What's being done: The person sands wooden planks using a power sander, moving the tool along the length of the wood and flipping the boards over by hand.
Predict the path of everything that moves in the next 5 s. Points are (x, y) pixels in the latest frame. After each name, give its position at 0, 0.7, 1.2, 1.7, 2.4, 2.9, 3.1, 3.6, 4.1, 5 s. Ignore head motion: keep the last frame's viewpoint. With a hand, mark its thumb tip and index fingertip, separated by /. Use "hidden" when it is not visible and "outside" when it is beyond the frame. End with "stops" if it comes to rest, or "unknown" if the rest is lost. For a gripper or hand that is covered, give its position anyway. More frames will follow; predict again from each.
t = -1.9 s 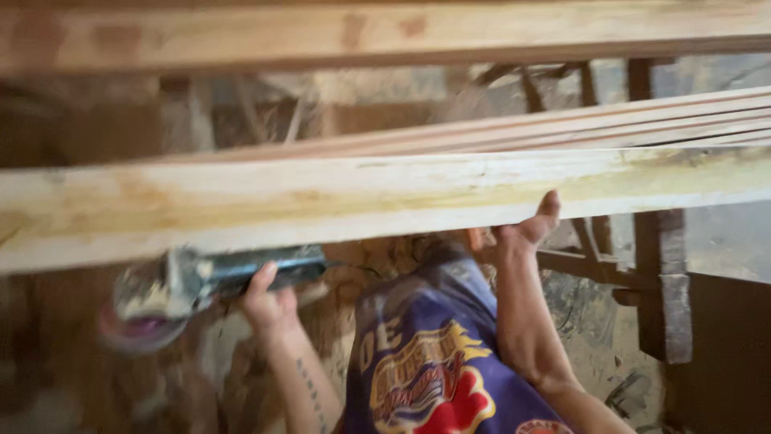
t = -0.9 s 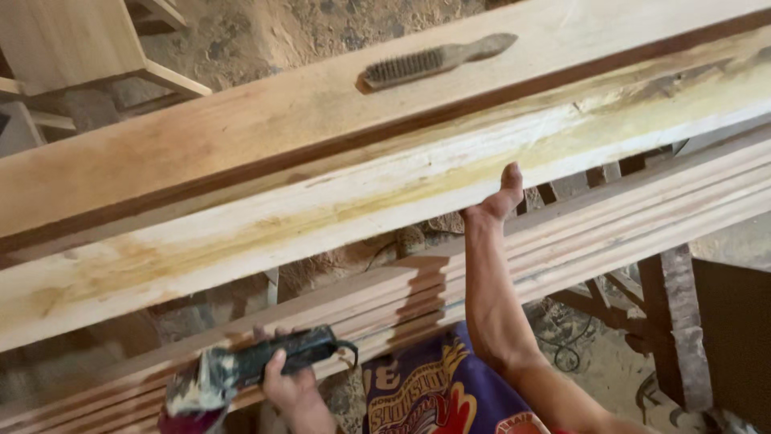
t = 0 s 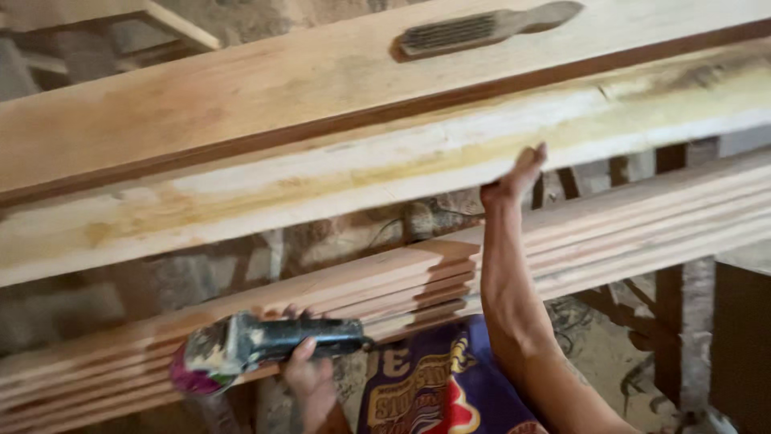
angle grinder with sanding disc: (259, 342) (310, 313) (542, 339) (611, 343) (652, 365) (671, 347) (669, 354) (684, 366) (690, 383) (618, 321)
pale plank with yellow streak: (410, 159) (392, 115) (392, 115) (392, 115) (392, 115) (392, 115) (392, 115) (392, 115) (392, 115) hidden
long grooved wooden plank: (416, 316) (416, 316) (416, 316) (416, 316) (489, 272) (520, 281) (554, 258) (540, 271) (535, 299) (477, 256)
left hand: (310, 345)/(279, 315) (357, 337)/(349, 305) (537, 389)/(535, 347) (385, 268)/(386, 248) (448, 314)/(415, 287) (526, 316)/(504, 296) (563, 284)/(557, 231) (552, 288)/(550, 269) (533, 315)/(535, 293) (460, 365)/(441, 353)
right hand: (556, 146)/(535, 138) (503, 207)/(492, 198) (546, 368)/(550, 307) (607, 351)/(607, 320) (658, 371)/(640, 347) (681, 353)/(664, 326) (678, 357)/(660, 332) (692, 370)/(683, 349) (694, 389)/(689, 367) (631, 327)/(608, 303)

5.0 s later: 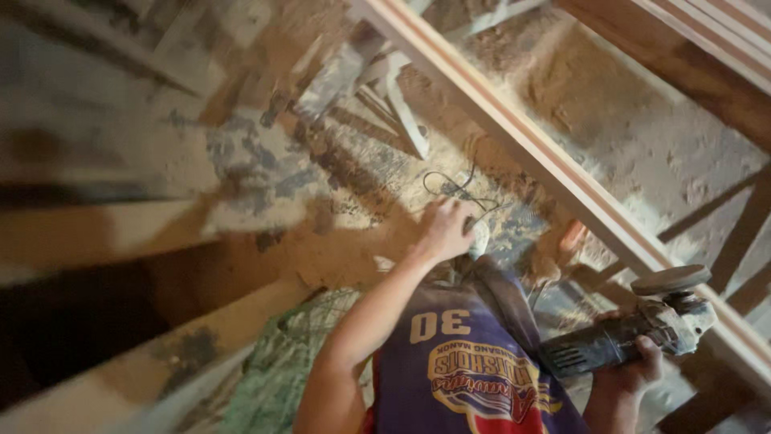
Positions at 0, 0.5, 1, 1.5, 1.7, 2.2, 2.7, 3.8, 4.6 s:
angle grinder with sanding disc: (632, 334) (593, 270) (529, 283) (503, 293) (504, 290) (500, 271) (477, 209) (390, 98) (476, 172)
long grooved wooden plank: (578, 193) (578, 193) (526, 174) (577, 178) (581, 151) (555, 172) stops
left hand: (470, 231)/(467, 209) (422, 160)/(421, 144) (412, 63)/(426, 23) (407, 77)/(422, 50) (420, 77)/(432, 46) (430, 292)/(464, 276) (409, 232)/(427, 204) (366, 156)/(375, 108) (441, 223)/(451, 178)
right hand: (641, 346)/(640, 316) (595, 285)/(588, 257) (529, 290)/(542, 262) (488, 303)/(512, 284) (494, 297)/(518, 279) (490, 271)/(512, 258) (494, 219)/(515, 228) (379, 92)/(379, 97) (471, 170)/(469, 170)

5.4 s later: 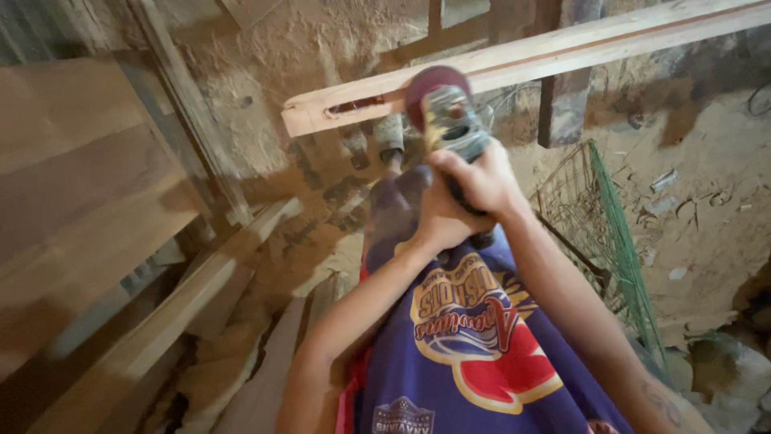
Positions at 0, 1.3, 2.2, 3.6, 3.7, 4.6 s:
angle grinder with sanding disc: (455, 139) (630, 92) (510, 126) (557, 130) (577, 127) (684, 116)
left hand: (500, 217)/(454, 160) (649, 177)/(601, 115) (551, 211)/(500, 152) (603, 209)/(553, 147) (619, 209)/(567, 147) (705, 206)/(655, 136)
right hand: (439, 157)/(442, 151) (624, 90)/(614, 89) (500, 139)/(497, 132) (540, 140)/(540, 142) (562, 136)/(558, 139) (673, 117)/(663, 113)

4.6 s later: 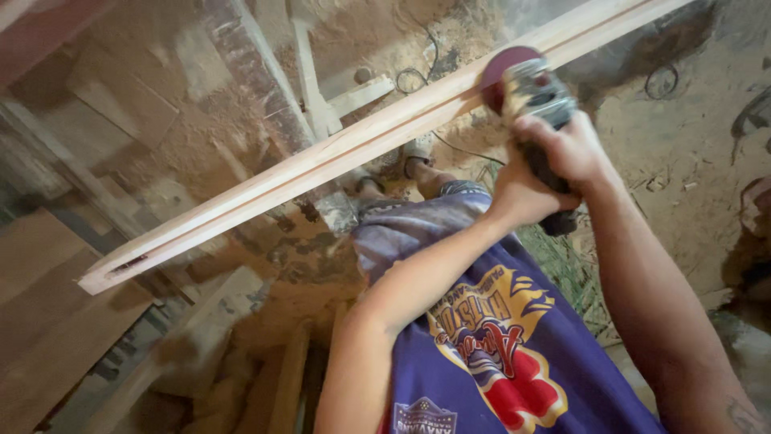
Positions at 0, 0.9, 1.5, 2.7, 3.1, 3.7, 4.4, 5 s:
angle grinder with sanding disc: (538, 118) (472, 158) (606, 117) (375, 182) (478, 163) (572, 133) (671, 109) (476, 148)
left hand: (580, 198)/(526, 138) (531, 228)/(490, 182) (655, 200)/(594, 142) (456, 221)/(414, 190) (545, 222)/(501, 179) (636, 216)/(581, 155) (699, 210)/(642, 127) (542, 224)/(485, 167)
right hand: (523, 123)/(521, 117) (454, 182)/(462, 164) (589, 133)/(590, 123) (368, 209)/(374, 182) (468, 182)/(469, 165) (567, 148)/(562, 138) (675, 114)/(651, 104) (470, 159)/(466, 151)

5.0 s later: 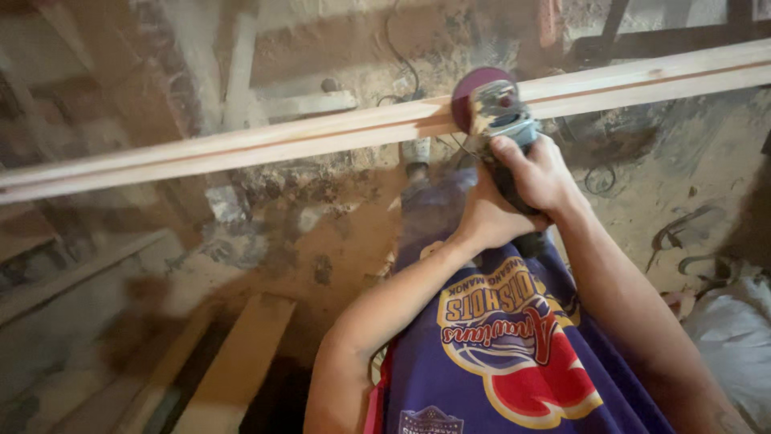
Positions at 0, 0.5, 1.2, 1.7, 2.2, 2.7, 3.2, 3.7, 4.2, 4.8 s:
angle grinder with sanding disc: (504, 135) (429, 154) (608, 174) (706, 163) (590, 156) (499, 165) (640, 168) outside (621, 158) (542, 150)
left hand: (548, 220)/(504, 159) (496, 215)/(465, 177) (638, 258)/(616, 203) (714, 255)/(690, 175) (606, 245)/(582, 192) (554, 233)/(535, 193) (668, 254)/(648, 193) outside/(764, 173) (646, 247)/(618, 183) (606, 227)/(577, 187)
right hand: (498, 141)/(493, 137) (415, 175)/(429, 147) (605, 186)/(605, 171) (695, 175)/(687, 164) (591, 169)/(590, 153) (493, 192)/(508, 160) (635, 180)/(636, 165) outside/(758, 153) (620, 173)/(623, 155) (537, 175)/(537, 153)

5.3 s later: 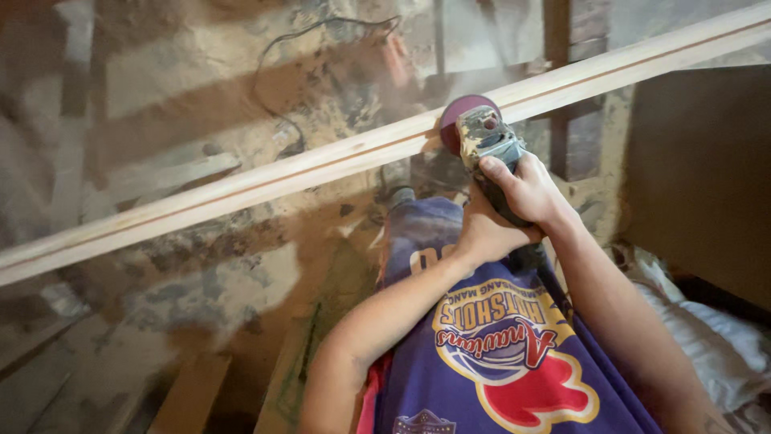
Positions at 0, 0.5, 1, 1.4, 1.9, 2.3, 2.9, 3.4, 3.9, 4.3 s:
angle grinder with sanding disc: (494, 154) (583, 141) (646, 120) (673, 107) (689, 100) (556, 136) (393, 191) (514, 193) (627, 173) (714, 156)
left hand: (543, 228)/(501, 171) (617, 231)/(568, 169) (672, 211)/(632, 157) (701, 196)/(661, 136) (684, 198)/(655, 130) (591, 218)/(544, 154) (470, 230)/(440, 202) (559, 259)/(534, 217) (651, 257)/(632, 219) (719, 243)/(689, 175)
right hand: (484, 162)/(483, 155) (580, 147)/(565, 140) (644, 126)/(626, 124) (670, 108)/(650, 109) (706, 90)/(676, 91) (554, 142)/(541, 135) (388, 214)/(405, 176) (507, 210)/(514, 183) (626, 188)/(623, 173) (719, 165)/(697, 157)

